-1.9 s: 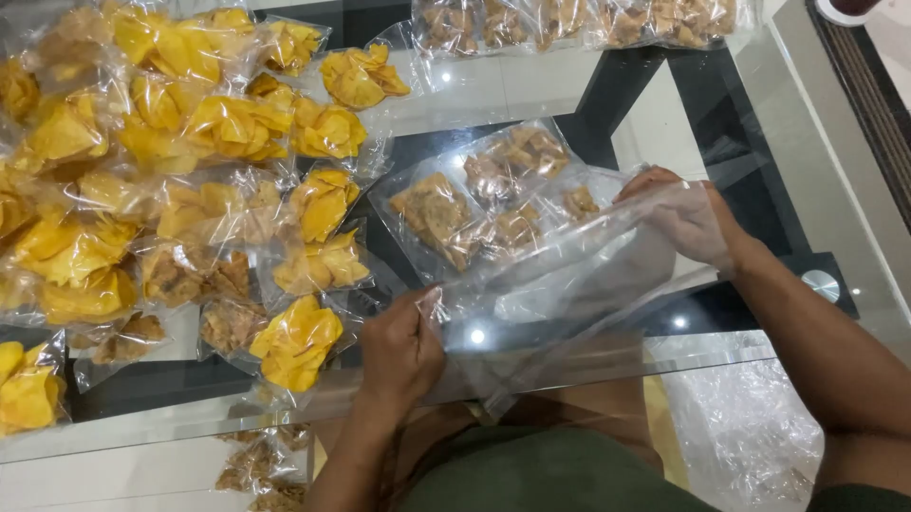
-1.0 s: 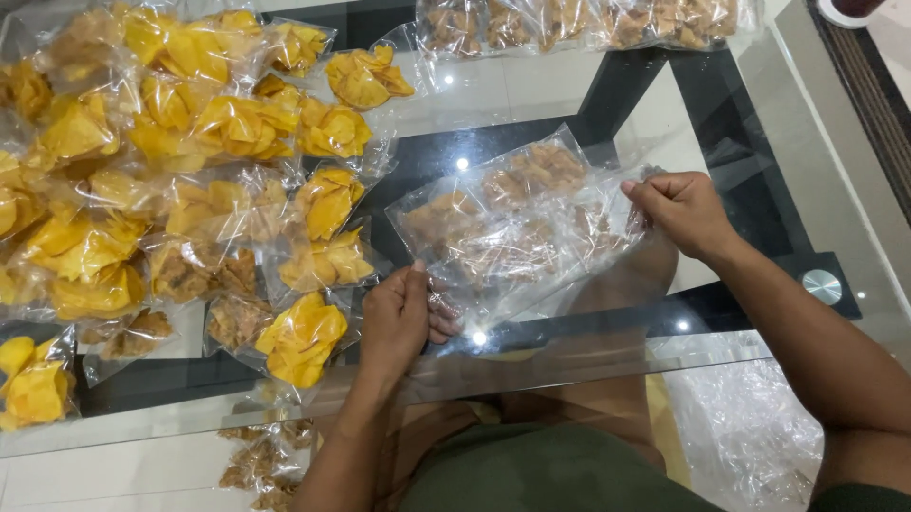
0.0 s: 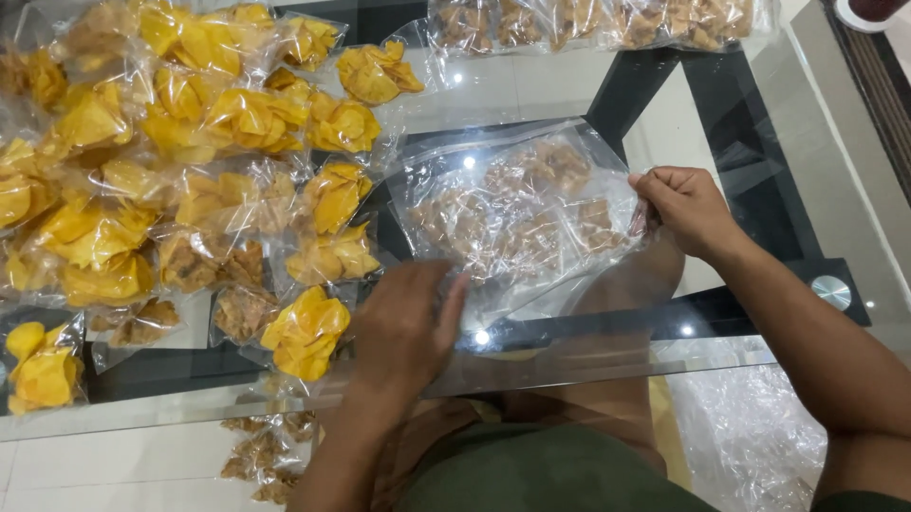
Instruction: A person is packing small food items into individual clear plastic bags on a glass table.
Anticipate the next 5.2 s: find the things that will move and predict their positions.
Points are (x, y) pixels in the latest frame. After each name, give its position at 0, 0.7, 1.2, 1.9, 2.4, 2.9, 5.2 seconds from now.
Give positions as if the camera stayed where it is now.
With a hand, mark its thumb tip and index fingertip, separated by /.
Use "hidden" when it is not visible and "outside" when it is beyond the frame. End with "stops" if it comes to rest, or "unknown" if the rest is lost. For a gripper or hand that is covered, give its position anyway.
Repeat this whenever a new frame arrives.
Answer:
large clear bag of brown snack packets: (520, 220) (526, 221) (523, 222) (527, 186) (534, 183) (523, 152) outside
left hand: (476, 280)/(458, 268) (424, 272)/(446, 229) (448, 299)/(442, 218) (432, 186)/(422, 234) (445, 226)/(415, 167) (428, 212)/(406, 149) (410, 176)/(387, 144)
right hand: (635, 179)/(643, 210) (623, 176)/(588, 162) (607, 214)/(579, 179) (621, 162)/(634, 175) (598, 171)/(601, 156) (569, 159)/(579, 137) unknown

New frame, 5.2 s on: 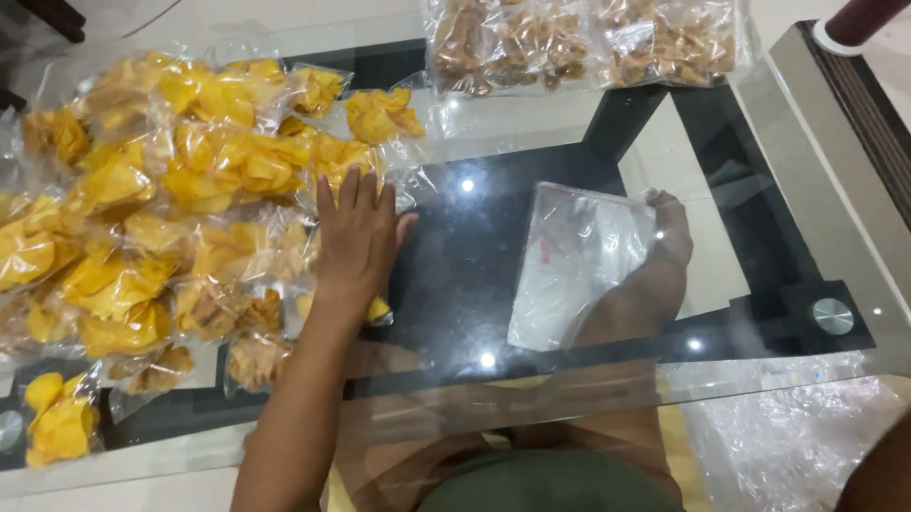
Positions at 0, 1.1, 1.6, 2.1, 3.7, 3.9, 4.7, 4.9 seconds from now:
small packet of yellow chips: (363, 304) (473, 197) (440, 208) stops
large clear plastic bag: hidden hidden (786, 116) (518, 251) (680, 103) (603, 142) (459, 141) (469, 150)
left hand: (413, 213)/(390, 184) (490, 236)/(477, 207) (413, 194)/(419, 185) (434, 216)/(414, 186) (294, 181)/(345, 166) (294, 179)/(341, 166) (502, 244)/(491, 208) (462, 230)/(469, 215)

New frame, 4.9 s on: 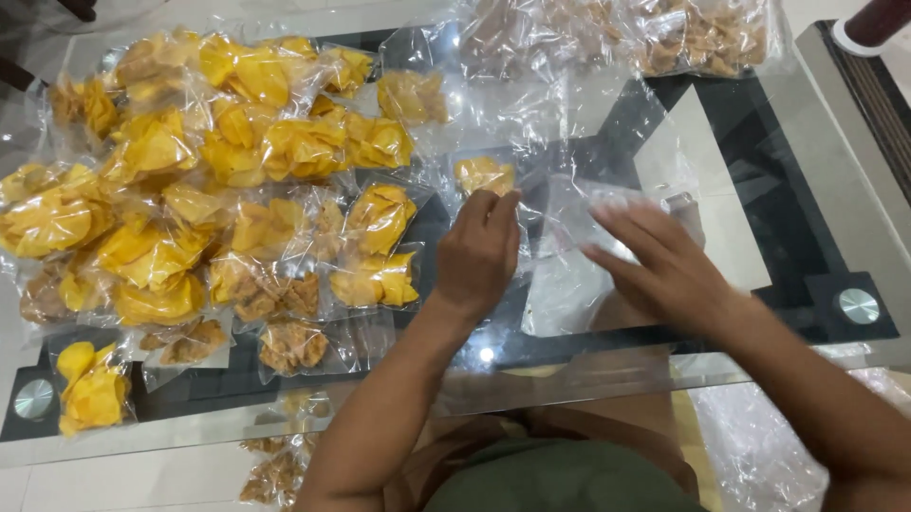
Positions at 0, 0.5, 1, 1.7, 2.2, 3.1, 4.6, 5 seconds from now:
small packet of yellow chips: (485, 178) (485, 178) (485, 178) (485, 178) (485, 178) (721, 27) (416, 142) (435, 151)
large clear plastic bag: (520, 128) (549, 140) (534, 143) (511, 123) (502, 123) (515, 136) (630, 156) (636, 164)
left hand: (507, 208)/(516, 193) (507, 219)/(520, 203) (507, 203)/(517, 214) (447, 182)/(412, 149) (452, 182)/(421, 143) (484, 202)/(515, 170) (654, 273)/(664, 236) (437, 185)/(440, 173)
right hand: (613, 266)/(603, 261) (625, 404)/(641, 367) (624, 435)/(629, 402) (671, 466)/(674, 450) (729, 260)/(754, 228) (732, 46)/(698, 42) (683, 179)/(673, 126) (735, 164)/(700, 152)

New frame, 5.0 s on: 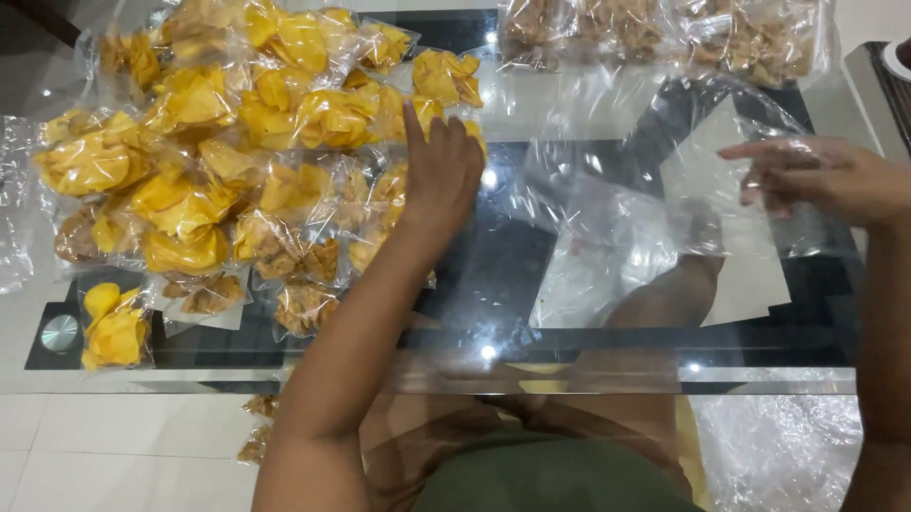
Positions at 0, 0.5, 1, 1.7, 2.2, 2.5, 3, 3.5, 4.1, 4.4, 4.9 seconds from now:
small packet of yellow chips: (463, 131) (441, 130) stops
large clear plastic bag: (662, 164) (631, 182) (613, 185) (631, 169) stops
small packet of brown snacks: (299, 260) (299, 260) (299, 260) (323, 246) (460, 152) (555, 213) (561, 230) (567, 235) (567, 235) (565, 234) (559, 231)
left hand: (460, 167)/(465, 155) (503, 176)/(484, 164) (528, 223)/(498, 178) (355, 235)/(350, 213) (437, 111)/(433, 104) (530, 139)/(525, 136) (548, 176)/(547, 167) (547, 173)/(557, 158) (529, 180)/(552, 168) (552, 177)/(550, 171) (548, 176)/(546, 164)
right hand: (764, 173)/(729, 158) (719, 160)/(702, 153) (716, 161)/(728, 179) (708, 146)/(747, 108) (637, 180)/(639, 133) (579, 190)/(571, 160) (575, 181)/(571, 176) (587, 178)/(582, 162) (595, 176)/(581, 165) (592, 175)/(578, 166) (581, 185)/(573, 162)

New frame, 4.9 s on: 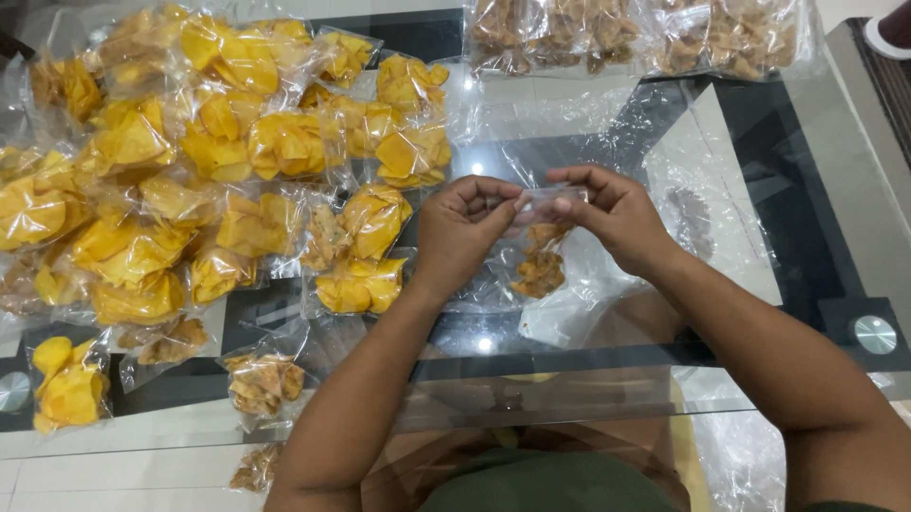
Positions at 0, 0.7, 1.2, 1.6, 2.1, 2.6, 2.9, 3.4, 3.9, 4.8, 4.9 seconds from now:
small packet of brown snacks: (539, 255) (539, 255) (541, 249) (544, 244) (532, 232) (524, 218) (527, 214) (531, 185) (547, 153) (731, 157) (717, 168)
left hand: (524, 200)/(521, 186) (529, 207)/(532, 189) (512, 205)/(525, 178) (496, 209)/(524, 178) (535, 232)/(527, 182) (525, 220)/(518, 190) (530, 220)/(520, 183) (528, 197)/(528, 184) (574, 237)/(570, 203) (540, 238)/(502, 179) (543, 240)/(506, 179)
right hand: (561, 202)/(551, 176) (554, 204)/(549, 190) (560, 201)/(550, 180) (562, 199)/(552, 180) (570, 196)/(559, 179) (562, 202)/(552, 197) (558, 199)/(547, 197) (562, 204)/(543, 190) (590, 166)/(580, 172) (755, 154)/(757, 168) (746, 161)/(745, 175)

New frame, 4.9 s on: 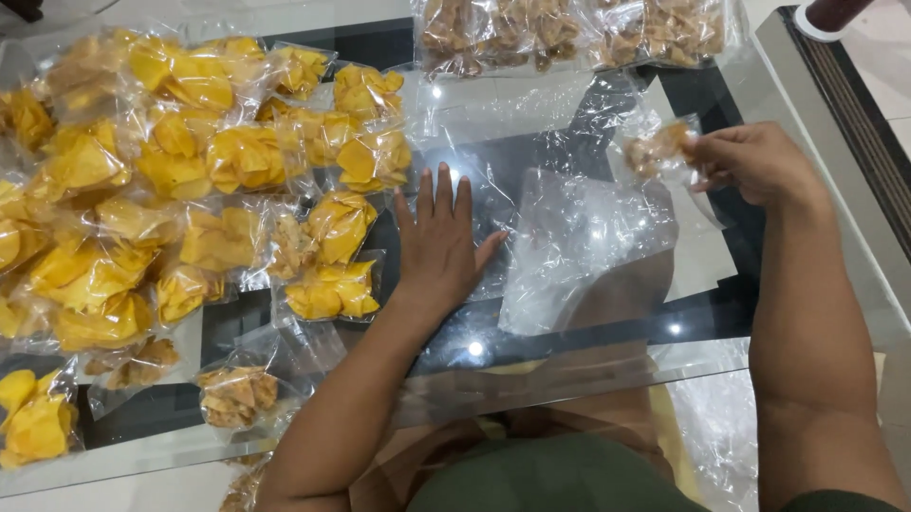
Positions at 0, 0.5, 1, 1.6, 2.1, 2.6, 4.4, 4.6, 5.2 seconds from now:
large clear plastic bag: (558, 185) (456, 231) (550, 233) (574, 255) (583, 248) (584, 248) (558, 199) stops
small packet of brown snacks: (660, 152) (559, 216) (519, 236) (427, 252) hidden hidden (438, 243) stops
left hand: (505, 232)/(464, 177) (574, 273)/(540, 209) (625, 304)/(642, 272) (644, 361)/(684, 333) (482, 259)/(472, 242) (476, 278)/(467, 232) unknown
right hand: (686, 144)/(688, 156) (582, 225)/(573, 221) (560, 268)/(557, 260) (449, 261)/(461, 270) (460, 259)/(467, 273) (474, 250)/(502, 257) (464, 267)/(442, 209) (463, 269)/(445, 210) (467, 271)/(450, 212)

